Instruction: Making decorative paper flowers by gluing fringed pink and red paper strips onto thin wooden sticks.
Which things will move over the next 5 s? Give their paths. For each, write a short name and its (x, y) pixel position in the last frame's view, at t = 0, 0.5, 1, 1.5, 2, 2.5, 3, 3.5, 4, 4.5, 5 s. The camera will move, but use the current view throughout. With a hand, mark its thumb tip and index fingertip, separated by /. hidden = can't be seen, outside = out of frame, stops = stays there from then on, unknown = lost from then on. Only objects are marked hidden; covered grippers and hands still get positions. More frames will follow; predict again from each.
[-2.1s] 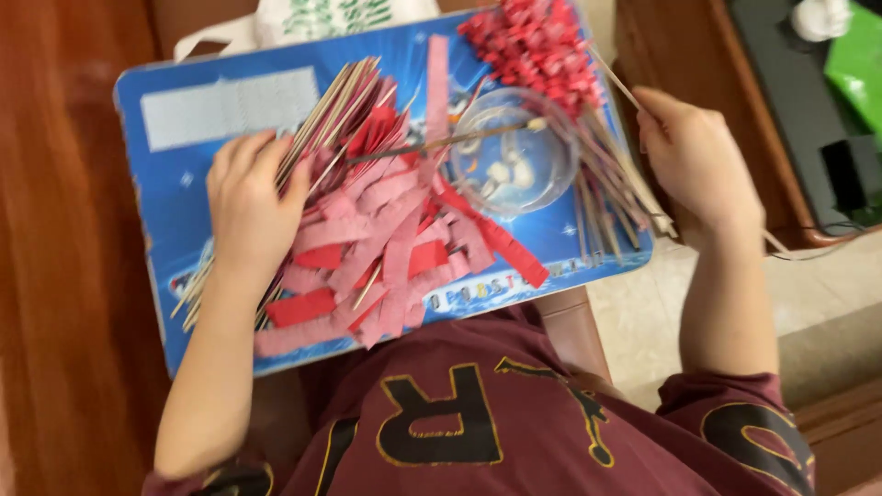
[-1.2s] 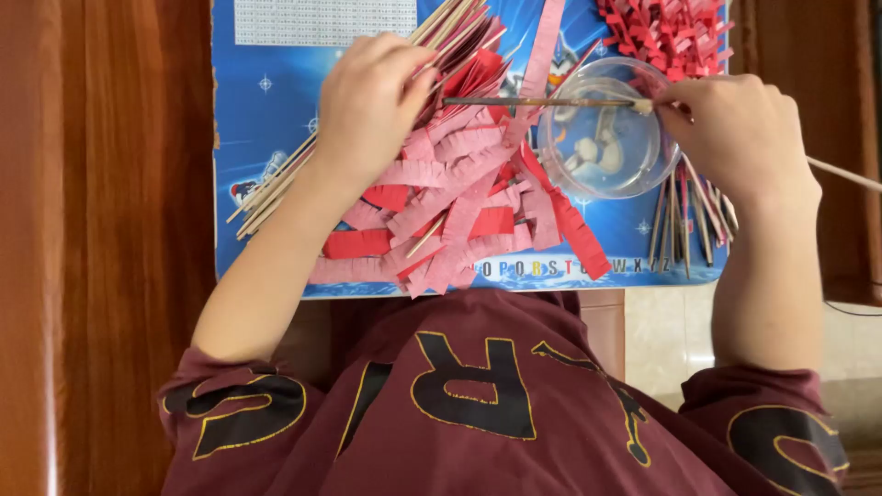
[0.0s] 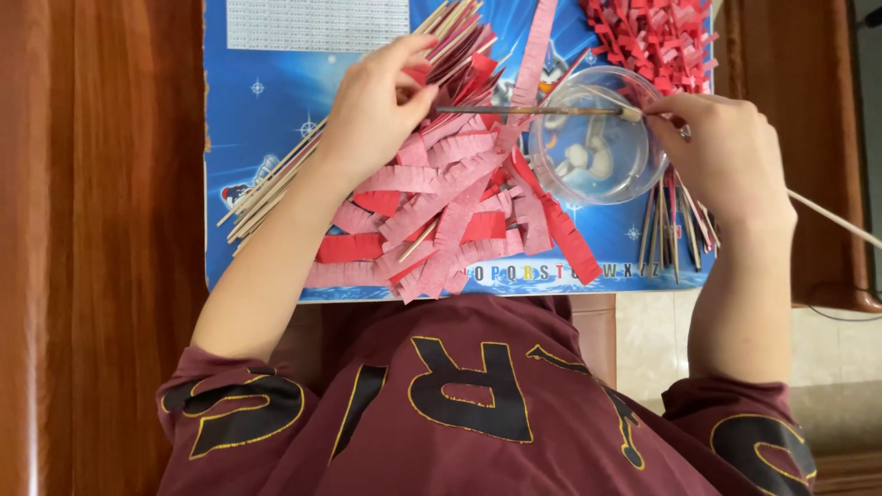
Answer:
thin wooden stick: (751, 174) (739, 167) (738, 170) (734, 170) (733, 171) (732, 169) (781, 211) (767, 200) (756, 212) (695, 182) (717, 216)
fringed pink and red paper strip: hidden hidden hidden hidden hidden hidden hidden (399, 88) (348, 115) (526, 44) (661, 108)
left hand: (434, 87)/(431, 35) (406, 117)/(402, 83) (442, 171)/(425, 132) (428, 145)/(407, 131) (406, 148)/(404, 113) (373, 116)/(380, 96) (405, 149)/(402, 127) (372, 132)/(369, 123) (343, 97)/(347, 112) (516, 58)/(513, 40) (645, 127)/(650, 96)
right hand: (649, 126)/(648, 114) (648, 129)/(644, 115) (645, 130)/(643, 118) (641, 129)/(642, 117) (642, 132)/(640, 119) (642, 131)/(642, 117) (652, 146)/(652, 133) (657, 137)/(656, 131) (665, 151)/(664, 138) (677, 159)/(670, 147) (729, 182)/(707, 176)

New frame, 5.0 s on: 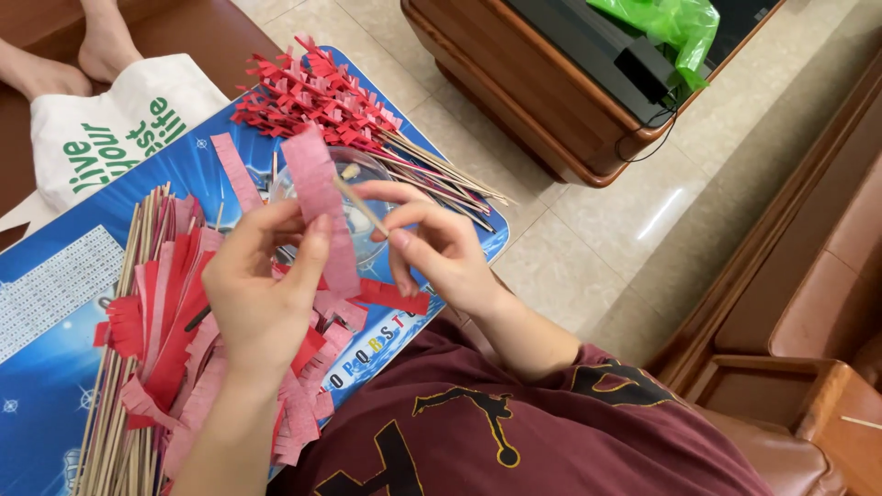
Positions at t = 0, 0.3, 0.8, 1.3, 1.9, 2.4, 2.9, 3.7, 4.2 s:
thin wooden stick: (413, 258) (401, 264) (393, 257) (422, 270) (373, 296) (378, 296) (381, 293) (390, 295) (391, 300)
fringed pink and red paper strip: (321, 207) (339, 242) (326, 201) (333, 236) (313, 238) (319, 235) (328, 229) (322, 244) (314, 255)
left hand: (322, 227)/(303, 206) (332, 232)/(320, 217) (309, 228)/(299, 207) (314, 226)/(306, 220) (282, 238)/(266, 199) (279, 244)/(283, 213) (297, 246)/(297, 222) (293, 254)/(282, 232) (288, 268)/(279, 246)
right hand: (401, 230)/(383, 236) (381, 246)/(367, 253) (375, 249)/(363, 249) (396, 258)/(383, 258) (373, 283)/(362, 285) (374, 280)/(362, 280) (376, 277)/(366, 279) stops

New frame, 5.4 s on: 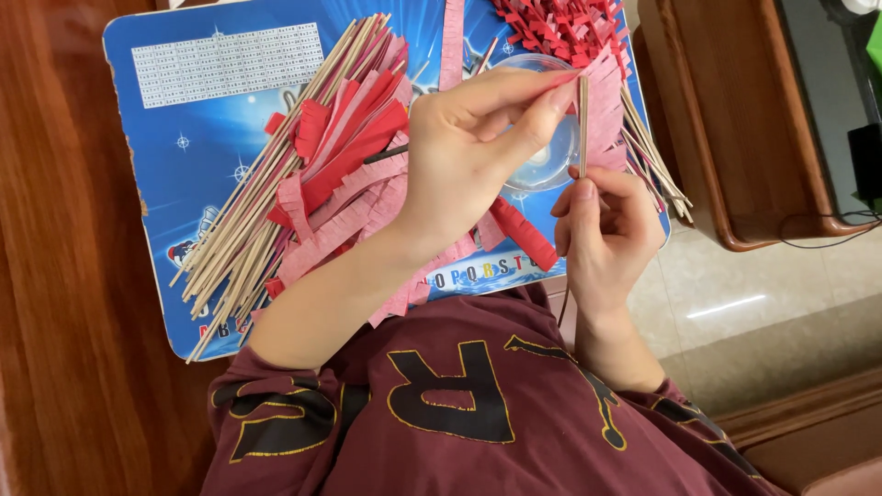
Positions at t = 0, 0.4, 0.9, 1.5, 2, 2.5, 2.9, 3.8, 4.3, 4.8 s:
thin wooden stick: (582, 200) (582, 200) (565, 192) (546, 155) (532, 157) (541, 160) (548, 168) (539, 170) (545, 183) (547, 179)
fringed pink and red paper strip: (601, 107) (604, 114) (587, 123) (524, 85) (498, 89) (511, 88) (545, 109) (551, 117) (565, 110) (567, 107)
left hand: (555, 106)/(565, 86) (561, 113)/(569, 87) (551, 111)/(559, 95) (464, 25)/(465, 21) (451, 28)/(463, 21) (472, 32)/(480, 27) (500, 47)/(520, 28) (515, 77)/(529, 36) (524, 85)/(553, 64) (530, 74)/(551, 52)
right hand: (582, 183)/(579, 177) (580, 183)/(582, 175) (565, 192)/(571, 184) (536, 181)/(553, 166) (526, 184)/(541, 174) (539, 190)/(548, 177) (546, 186)/(564, 182) (550, 209)/(556, 203) (551, 202)/(557, 195) (560, 198)/(556, 192)

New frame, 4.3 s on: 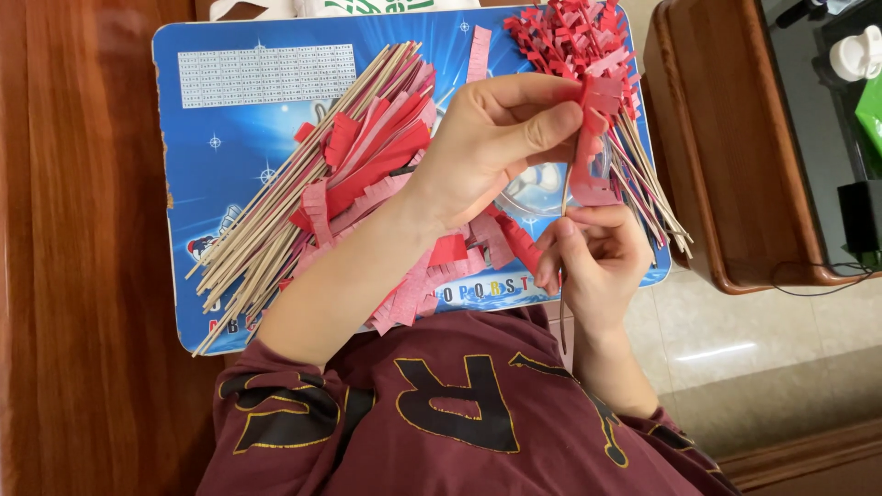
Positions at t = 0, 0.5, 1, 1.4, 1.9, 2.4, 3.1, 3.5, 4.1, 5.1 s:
thin wooden stick: (565, 204) (566, 200) (567, 201) (560, 201) (558, 194) (548, 191) (560, 187) (551, 167) (557, 162) (556, 154)
fringed pink and red paper strip: (593, 138) (592, 136) (592, 132) (577, 125) (590, 131) (582, 138) (581, 153) (567, 113) (579, 107) (580, 98)
left hand: (558, 112)/(584, 96) (562, 103)/(581, 85) (566, 107)/(585, 86) (552, 100)/(570, 94) (555, 94)/(564, 77) (561, 106)/(580, 87) (556, 102)/(586, 85) (536, 68)/(552, 48) (552, 76)/(559, 53) (549, 93)/(569, 73)
right hand: (566, 223)/(572, 217) (575, 220)/(571, 214) (575, 218)/(567, 212) (561, 229)/(544, 218) (556, 217)/(535, 212) (555, 232)/(518, 231) (573, 217)/(540, 231) (554, 206)/(536, 198) (552, 200)/(541, 191) (559, 212)/(534, 206)

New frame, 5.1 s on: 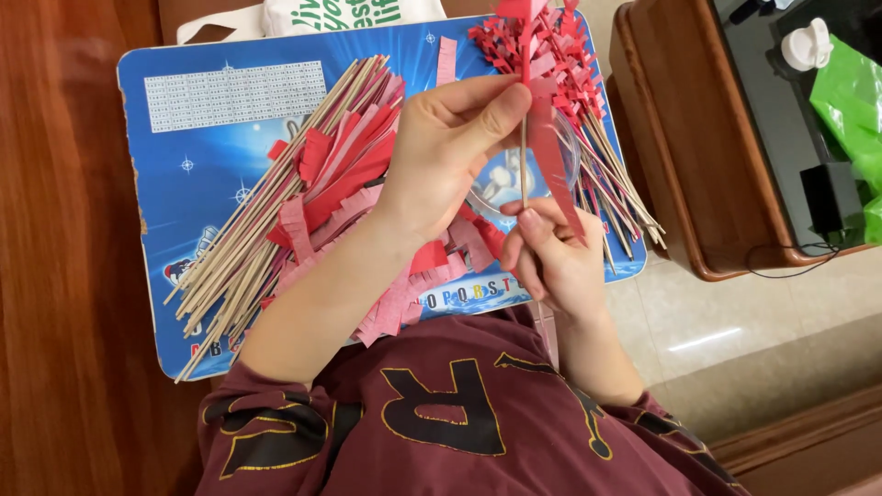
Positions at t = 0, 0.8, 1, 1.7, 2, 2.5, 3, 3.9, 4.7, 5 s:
thin wooden stick: (524, 158) (522, 159) (523, 160) (528, 160) (530, 160) (510, 146) (519, 148) (530, 150) (527, 157) (524, 149)
fringed pink and red paper strip: (540, 103) (530, 100) (530, 101) (536, 101) (538, 99) (513, 85) (525, 93) (546, 96) (538, 100) (536, 90)
left hand: (509, 100)/(529, 80) (498, 98)/(526, 94) (498, 98)/(529, 95) (505, 118)/(533, 111) (511, 121)/(543, 113) (492, 95)/(517, 83) (493, 92)/(518, 78) (524, 111)/(532, 86) (521, 116)/(534, 99) (516, 98)/(525, 93)
right hand: (532, 214)/(508, 210) (527, 219)/(504, 216) (533, 224)/(505, 228) (546, 229)/(511, 243) (542, 232)/(512, 247) (519, 226)/(515, 215) (530, 216)/(511, 214) (538, 210)/(517, 213) (530, 223)/(509, 221) (521, 220)/(515, 196)

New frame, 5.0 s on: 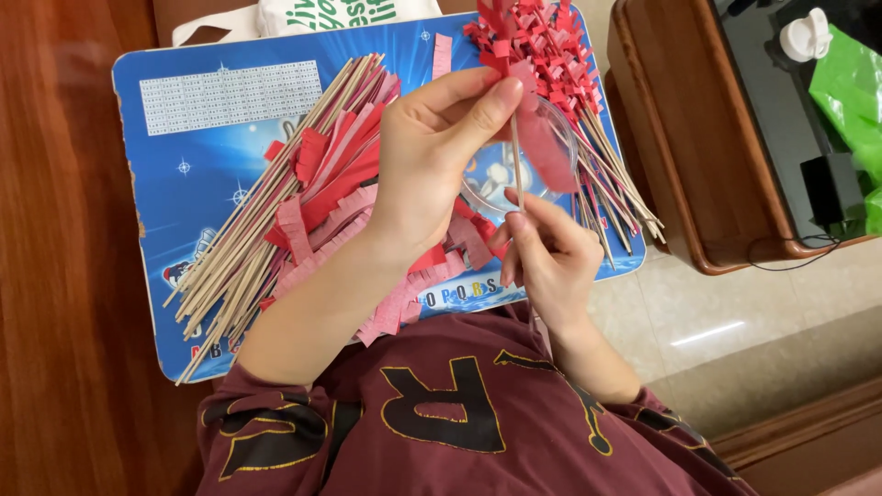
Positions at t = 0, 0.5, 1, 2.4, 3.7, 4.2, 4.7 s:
thin wooden stick: (517, 145) (519, 150) (533, 157) (536, 152) (559, 158) (543, 134) (498, 114)
fringed pink and red paper strip: (526, 85) (527, 89) (548, 92) (547, 92) (578, 104) (552, 92) (496, 61)
left hand: (506, 93)/(516, 88) (503, 105)/(522, 94) (512, 112)/(542, 102) (527, 124)/(545, 101) (549, 155)/(563, 142) (535, 124)/(542, 111) (486, 74)/(488, 68)
right hand: (517, 216)/(510, 193) (527, 216)/(501, 203) (548, 218)/(514, 220) (538, 213)/(508, 220) (568, 216)/(545, 233) (545, 191)/(523, 191) (526, 170)/(521, 172)

